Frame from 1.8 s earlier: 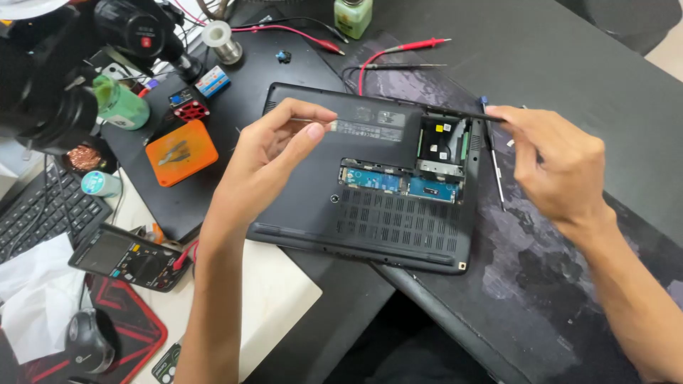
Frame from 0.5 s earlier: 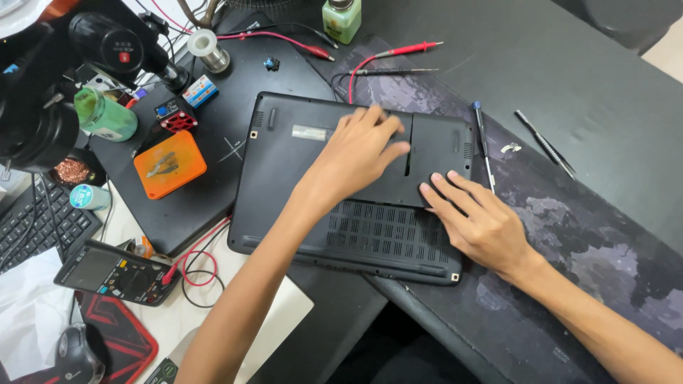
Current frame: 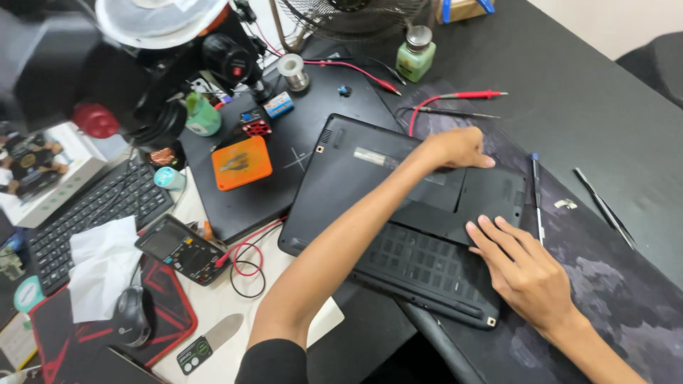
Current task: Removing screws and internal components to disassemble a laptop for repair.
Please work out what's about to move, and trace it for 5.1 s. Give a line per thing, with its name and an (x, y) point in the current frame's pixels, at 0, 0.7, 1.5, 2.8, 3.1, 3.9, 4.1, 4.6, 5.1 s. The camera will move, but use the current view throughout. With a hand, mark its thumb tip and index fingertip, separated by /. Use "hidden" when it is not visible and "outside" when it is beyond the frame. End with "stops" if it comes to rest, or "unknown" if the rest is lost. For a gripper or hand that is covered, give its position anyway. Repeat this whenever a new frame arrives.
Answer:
black laptop access cover: (475, 208) (471, 208) (473, 211) (472, 203) (467, 195) (467, 205) (471, 204) (469, 206) (463, 212)
left hand: (491, 166)/(472, 156) (492, 162)/(473, 159) (490, 161)/(470, 162) (488, 159)/(471, 157) (487, 161)/(469, 158) (491, 162)/(471, 162) (491, 161)/(471, 160) (491, 162)/(471, 161) (474, 175)/(472, 153)
right hand: (478, 252)/(473, 224) (483, 253)/(474, 224) (484, 277)/(497, 237) (438, 243)/(447, 219) (435, 240)/(437, 209) (430, 251)/(437, 214) (424, 260)/(435, 216) (408, 300)/(433, 237) (401, 297)/(432, 231)

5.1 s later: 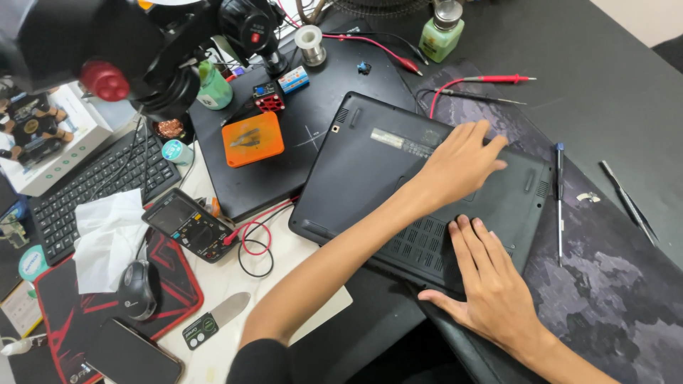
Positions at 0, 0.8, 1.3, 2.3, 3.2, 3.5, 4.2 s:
blue-capped precision screwdriver: (559, 201) (559, 201) (559, 201) (559, 201) (609, 177) (606, 183) (609, 183)
small curved silver magnet with screws: (588, 197) (588, 197) (588, 197) (588, 197) (588, 197) (588, 197) (572, 190)
left hand: (501, 166)/(500, 141) (404, 206)/(414, 181) (408, 206)/(410, 183) (414, 215)/(412, 195) (432, 216)/(433, 194) (437, 217)/(440, 195) (405, 217)/(410, 195)
right hand: (420, 291)/(457, 224) (414, 295)/(455, 229) (416, 295)/(456, 231) (562, 193)/(577, 178) (614, 161)/(598, 153) (609, 168)/(592, 159) (582, 194)/(591, 188)

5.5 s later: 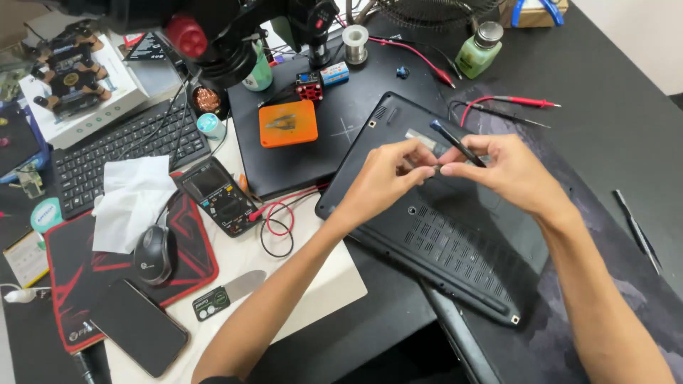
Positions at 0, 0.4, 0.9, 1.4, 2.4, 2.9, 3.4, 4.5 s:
blue-capped precision screwdriver: (477, 161) (477, 163) (479, 163) (474, 148) (476, 167) (475, 138) (528, 126) (513, 121)
small curved silver magnet with screws: (437, 169) (438, 165) (437, 165) (432, 149) (440, 165) (428, 154) (427, 160) (404, 154)
left hand: (431, 171)/(430, 164) (429, 166)/(431, 163) (428, 163)/(430, 159) (421, 148)/(425, 143) (438, 172)/(436, 151) (425, 161)/(426, 151) (428, 160)/(418, 152) (398, 122)/(388, 103)
right hand: (448, 164)/(447, 159) (445, 166)/(442, 161) (451, 162)/(441, 162) (442, 154)/(442, 153) (448, 160)/(443, 165) (473, 143)/(458, 140) (539, 120)/(563, 99) (528, 117)/(593, 83)

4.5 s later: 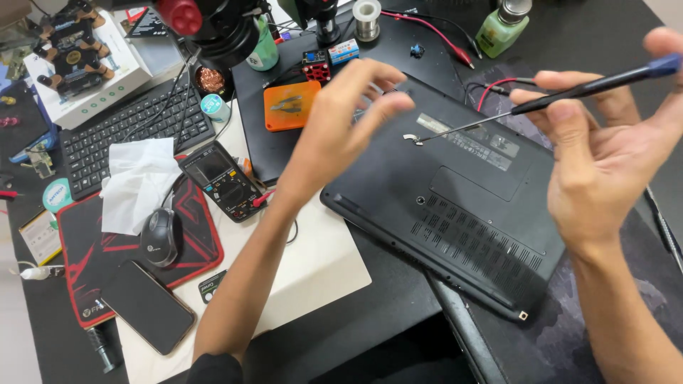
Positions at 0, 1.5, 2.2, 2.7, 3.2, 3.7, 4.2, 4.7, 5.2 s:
blue-capped precision screwdriver: (539, 105) (382, 59) (393, 61) (392, 57) (390, 54) (394, 60) (483, 75) (470, 148) (461, 154)
left hand: (408, 103)/(397, 81) (377, 125)/(377, 99) (378, 122)/(380, 95) (379, 123)/(381, 94) (381, 123)/(382, 95) (381, 123)/(382, 95) (406, 139)/(411, 114) (409, 146)/(404, 136) (414, 154)/(410, 144)
right hand: (557, 101)/(640, 61) (389, 24)/outside (398, 37)/(423, 13) (401, 34)/(422, 10) (394, 27)/outside (400, 37)/(423, 18) (489, 78)/(498, 29) (434, 148)/(437, 121) (423, 157)/(425, 136)

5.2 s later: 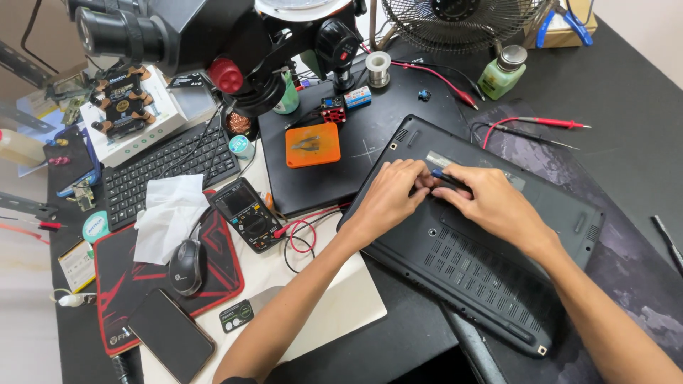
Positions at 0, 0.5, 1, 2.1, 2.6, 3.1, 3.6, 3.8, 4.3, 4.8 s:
blue-capped precision screwdriver: (472, 192) (475, 189) (481, 189) (494, 186) (495, 187) (491, 173) (525, 139) (531, 135) (534, 134) (539, 136)
small curved silver magnet with screws: (430, 189) (433, 188) (432, 191) (418, 174) hidden hidden hidden hidden hidden hidden
left hand: (428, 193)/(424, 183) (431, 191)/(425, 186) (429, 195)/(424, 190) (426, 178)/(418, 165) (439, 179)/(444, 187) (436, 180)/(438, 182) (424, 168)/(426, 163) (425, 169)/(425, 163) (426, 169)/(427, 163) (429, 173)/(432, 170)
right hand: (437, 195)/(438, 177) (439, 192)/(446, 181) (442, 191)/(445, 180) (449, 180)/(452, 172) (451, 185)/(456, 172) (461, 179)/(465, 155) (539, 131)/(565, 111) (555, 126)/(580, 114) (559, 124)/(587, 114) (565, 131)/(592, 119)

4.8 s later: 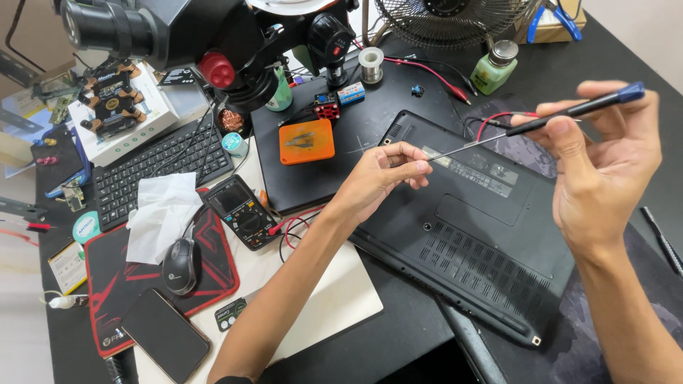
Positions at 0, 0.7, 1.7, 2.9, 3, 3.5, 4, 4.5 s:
blue-capped precision screwdriver: (531, 126) outside (673, 219) (652, 217) (655, 222) (652, 216) (666, 220) (648, 205)
left hand: (422, 165)/(425, 162) (524, 260)/(529, 225) (558, 285)/(572, 248) (554, 289)/(569, 254) (554, 288)/(569, 253) (554, 289)/(569, 254) (528, 266)/(545, 240) (408, 159)/(413, 143)
right hand: (557, 120)/(583, 108) outside outside outside outside outside (675, 219)/outside (657, 207)/outside

